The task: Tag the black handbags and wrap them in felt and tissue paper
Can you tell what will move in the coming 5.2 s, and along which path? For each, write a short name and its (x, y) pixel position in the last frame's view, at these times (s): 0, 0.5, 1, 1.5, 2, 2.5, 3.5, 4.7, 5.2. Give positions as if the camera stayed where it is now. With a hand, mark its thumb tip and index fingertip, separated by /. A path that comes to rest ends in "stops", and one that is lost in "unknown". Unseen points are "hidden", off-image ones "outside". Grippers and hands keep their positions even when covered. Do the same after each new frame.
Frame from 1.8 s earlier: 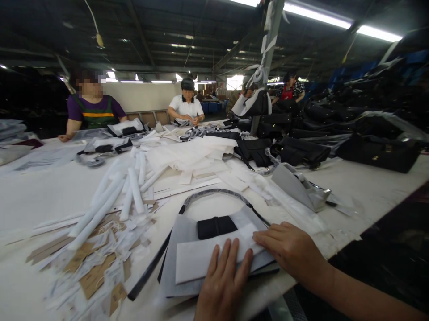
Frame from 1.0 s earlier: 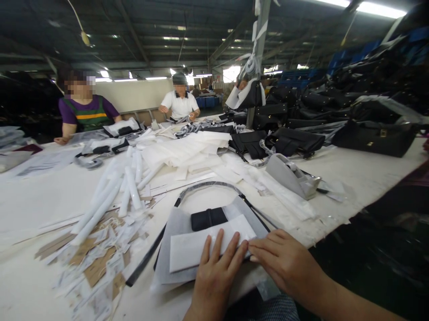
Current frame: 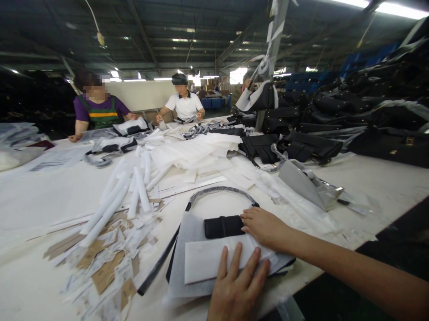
white tissue paper strip: (259, 247) (287, 308) (287, 318) (284, 297) (267, 261) (279, 293) (257, 235) hidden hidden
right hand: (241, 227)/(239, 223) (305, 315)/(291, 288) outside (303, 311)/(285, 303) (275, 261)/(264, 267) outside (258, 244)/(254, 237) (325, 172)/(320, 179) (372, 194)/(358, 199)

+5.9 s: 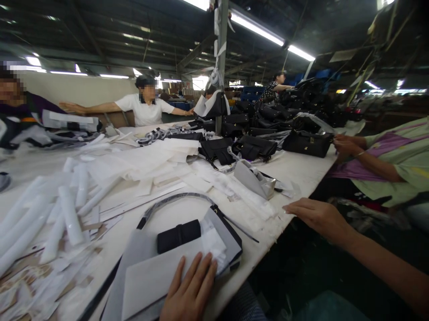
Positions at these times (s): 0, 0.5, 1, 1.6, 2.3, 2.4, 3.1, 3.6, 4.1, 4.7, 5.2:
white tissue paper strip: (213, 243) (205, 247) (206, 253) (208, 253) (207, 244) (207, 243) (212, 248) (213, 249) (210, 247) (208, 254) (208, 251)
piece of clear tape: (282, 210) (226, 266) (212, 252) (215, 253) (210, 249) (209, 248) hidden hidden hidden hidden hidden
left hand: (213, 287)/(218, 264) (212, 287)/(216, 264) (209, 284)/(215, 264) (207, 287)/(217, 264) (211, 285)/(217, 266) (211, 285)/(218, 265) (206, 286)/(217, 270) (206, 290)/(217, 270) (147, 291)/(166, 275) outside/(163, 276) outside/(162, 282)
right hand: (295, 212)/(284, 212) (228, 279)/(233, 268) (213, 256)/(216, 246) (213, 252)/(215, 240) (211, 252)/(194, 215) (211, 258)/(196, 217) (208, 257)/(197, 219) (210, 258)/(201, 235) (221, 255)/(201, 252) outside outside

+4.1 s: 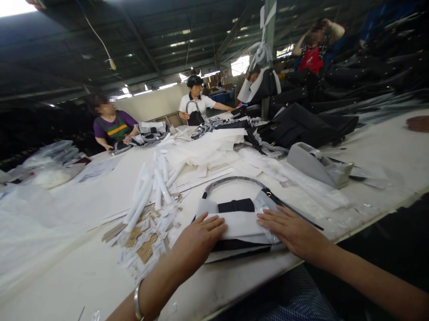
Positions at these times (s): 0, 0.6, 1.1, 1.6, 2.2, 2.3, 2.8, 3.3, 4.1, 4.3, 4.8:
black handbag wrapped in white felt: (237, 225) (241, 225) (240, 221) (226, 211) (216, 201) (216, 199) (219, 199) (232, 215) (238, 217) stops
white tissue paper strip: (266, 218) (266, 221) (265, 218) (242, 179) (227, 177) (226, 174) (229, 176) (240, 186) (258, 204) stops
white tissue paper strip: hidden hidden hidden hidden hidden (262, 255) (250, 254) (241, 257) (217, 189) (217, 207) (223, 209)
left hand: (219, 235)/(230, 230) (222, 264)/(227, 232) (219, 264)/(227, 235) (205, 240)/(205, 217) (203, 228)/(194, 211) (204, 228)/(195, 210) (205, 231)/(198, 210) (227, 239)/(236, 227) (238, 239)/(242, 233) (234, 238)/(239, 233) (234, 238)/(238, 233)
right hand: (276, 230)/(255, 223) (249, 278)/(247, 273) (249, 276)/(250, 269) (282, 203)/(272, 197) (266, 238)/(263, 239) (258, 248)/(254, 242) (230, 242)/(219, 222) (238, 193)/(236, 198) (221, 193)/(217, 191) (221, 190)/(221, 197) (218, 200)/(218, 204)

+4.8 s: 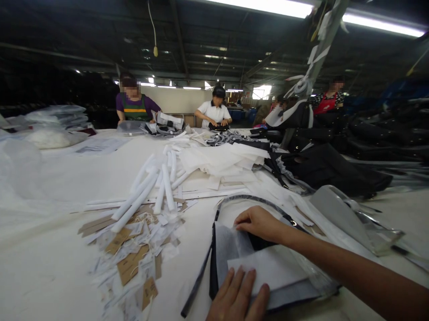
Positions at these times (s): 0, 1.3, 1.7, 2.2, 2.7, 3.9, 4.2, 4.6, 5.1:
white tissue paper strip: (241, 241) (235, 226) (243, 248) (246, 258) (254, 274) (246, 263) (245, 263) (251, 265) outside
left hand: (261, 295)/(265, 287) (260, 301)/(267, 289) (257, 303)/(268, 286) (256, 306)/(260, 285) outside/(251, 287) (260, 320)/(272, 301) (262, 319)/(270, 302) (259, 318)/(270, 300) (259, 315)/(270, 301)
right hand: (237, 228)/(235, 231) (231, 222)/(229, 222) (249, 266)/(243, 267) (258, 287)/(248, 284) (278, 319)/(260, 307) (240, 247)/(231, 245) (234, 243)/(226, 245) outside outside

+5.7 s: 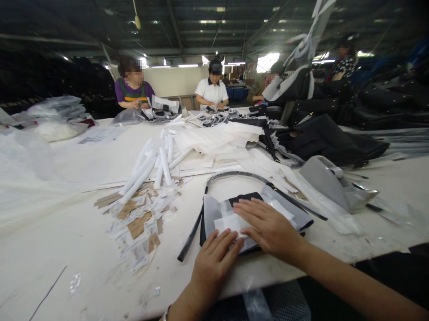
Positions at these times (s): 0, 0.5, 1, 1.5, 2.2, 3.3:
white tissue paper strip: (232, 223) (227, 221) (226, 218) (250, 286) (255, 281) (230, 226)
right hand: (243, 229)/(233, 212) (222, 208)/(220, 211) (246, 224)/(233, 216) (263, 295)/(246, 287) (271, 284)/(251, 284) (227, 221)/(231, 218)

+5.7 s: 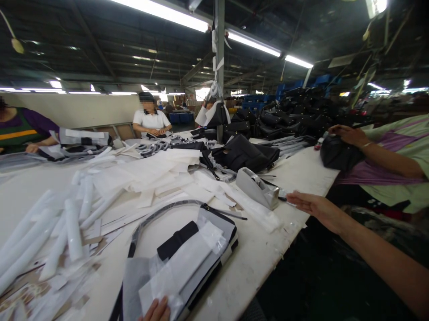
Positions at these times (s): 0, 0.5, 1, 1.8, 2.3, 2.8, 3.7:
white tissue paper strip: hidden hidden (163, 294) (149, 295) (158, 295) stops
piece of clear tape: (283, 196) (282, 200) (273, 223) (154, 307) (160, 290) (162, 292) (163, 293)
right hand: (294, 192)/(287, 196) (286, 200)/(285, 202) (290, 225)/(277, 225) (158, 307)/(161, 297) (160, 293)/(164, 279) (159, 295)/(161, 277) (167, 287)/(160, 265)

